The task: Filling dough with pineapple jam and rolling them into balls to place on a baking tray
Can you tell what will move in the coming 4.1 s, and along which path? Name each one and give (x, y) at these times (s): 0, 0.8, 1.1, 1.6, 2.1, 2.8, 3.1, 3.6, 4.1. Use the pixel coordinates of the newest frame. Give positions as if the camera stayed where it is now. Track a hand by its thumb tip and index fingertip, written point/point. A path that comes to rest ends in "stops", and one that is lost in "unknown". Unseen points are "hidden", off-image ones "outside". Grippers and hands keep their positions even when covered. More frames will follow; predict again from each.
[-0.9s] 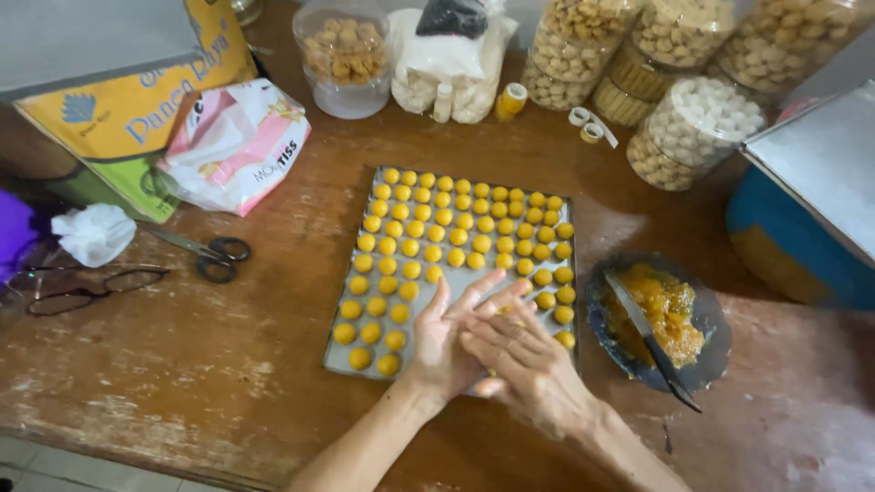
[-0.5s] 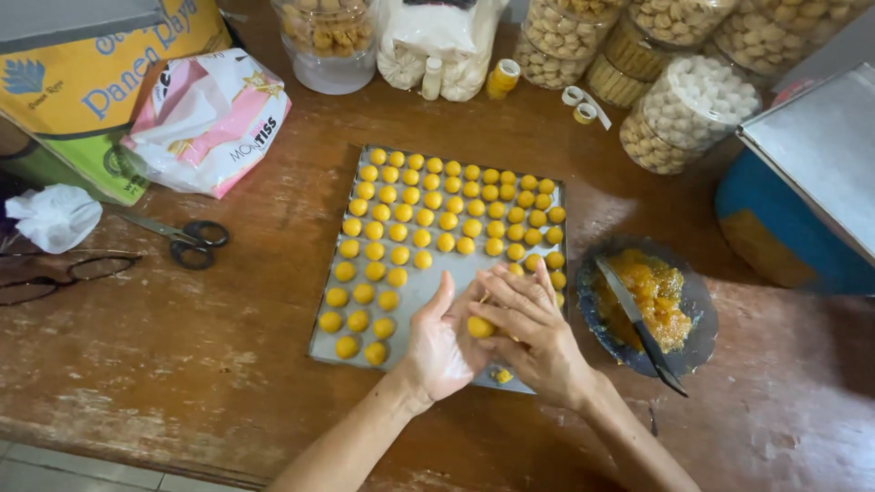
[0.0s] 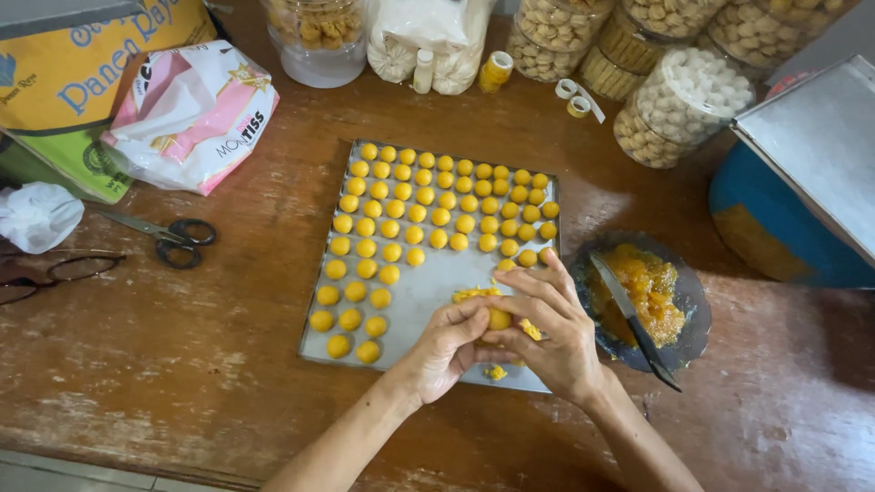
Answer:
yellow dough ball: (499, 318) (475, 325) (447, 329) hidden hidden (464, 327) (489, 315) (494, 319) (499, 308)
left hand: (490, 310)/(511, 306) (439, 276)/(496, 272) (394, 260)/(456, 239) (411, 264)/(483, 257) (411, 264)/(481, 255) (426, 267)/(485, 259) (483, 298)/(505, 291) (481, 302)/(509, 309) (490, 310)/(502, 293)
right hand: (484, 332)/(489, 297) (461, 350)/(462, 300) (451, 383)/(442, 308) (444, 412)/(422, 322) (444, 421)/(421, 337) (464, 342)/(456, 304) (476, 334)/(483, 290) (476, 337)/(485, 296) (498, 322)/(498, 287)

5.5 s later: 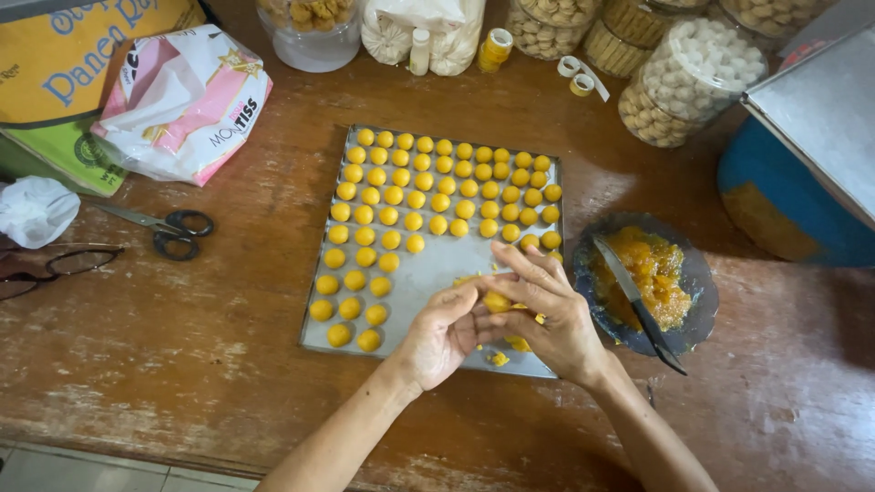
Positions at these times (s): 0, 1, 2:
left hand: (477, 289)/(505, 277) (476, 283)/(502, 259) (406, 250)/(475, 235)
right hand: (491, 319)/(485, 277) (481, 327)/(482, 269) (449, 367)/(447, 299)

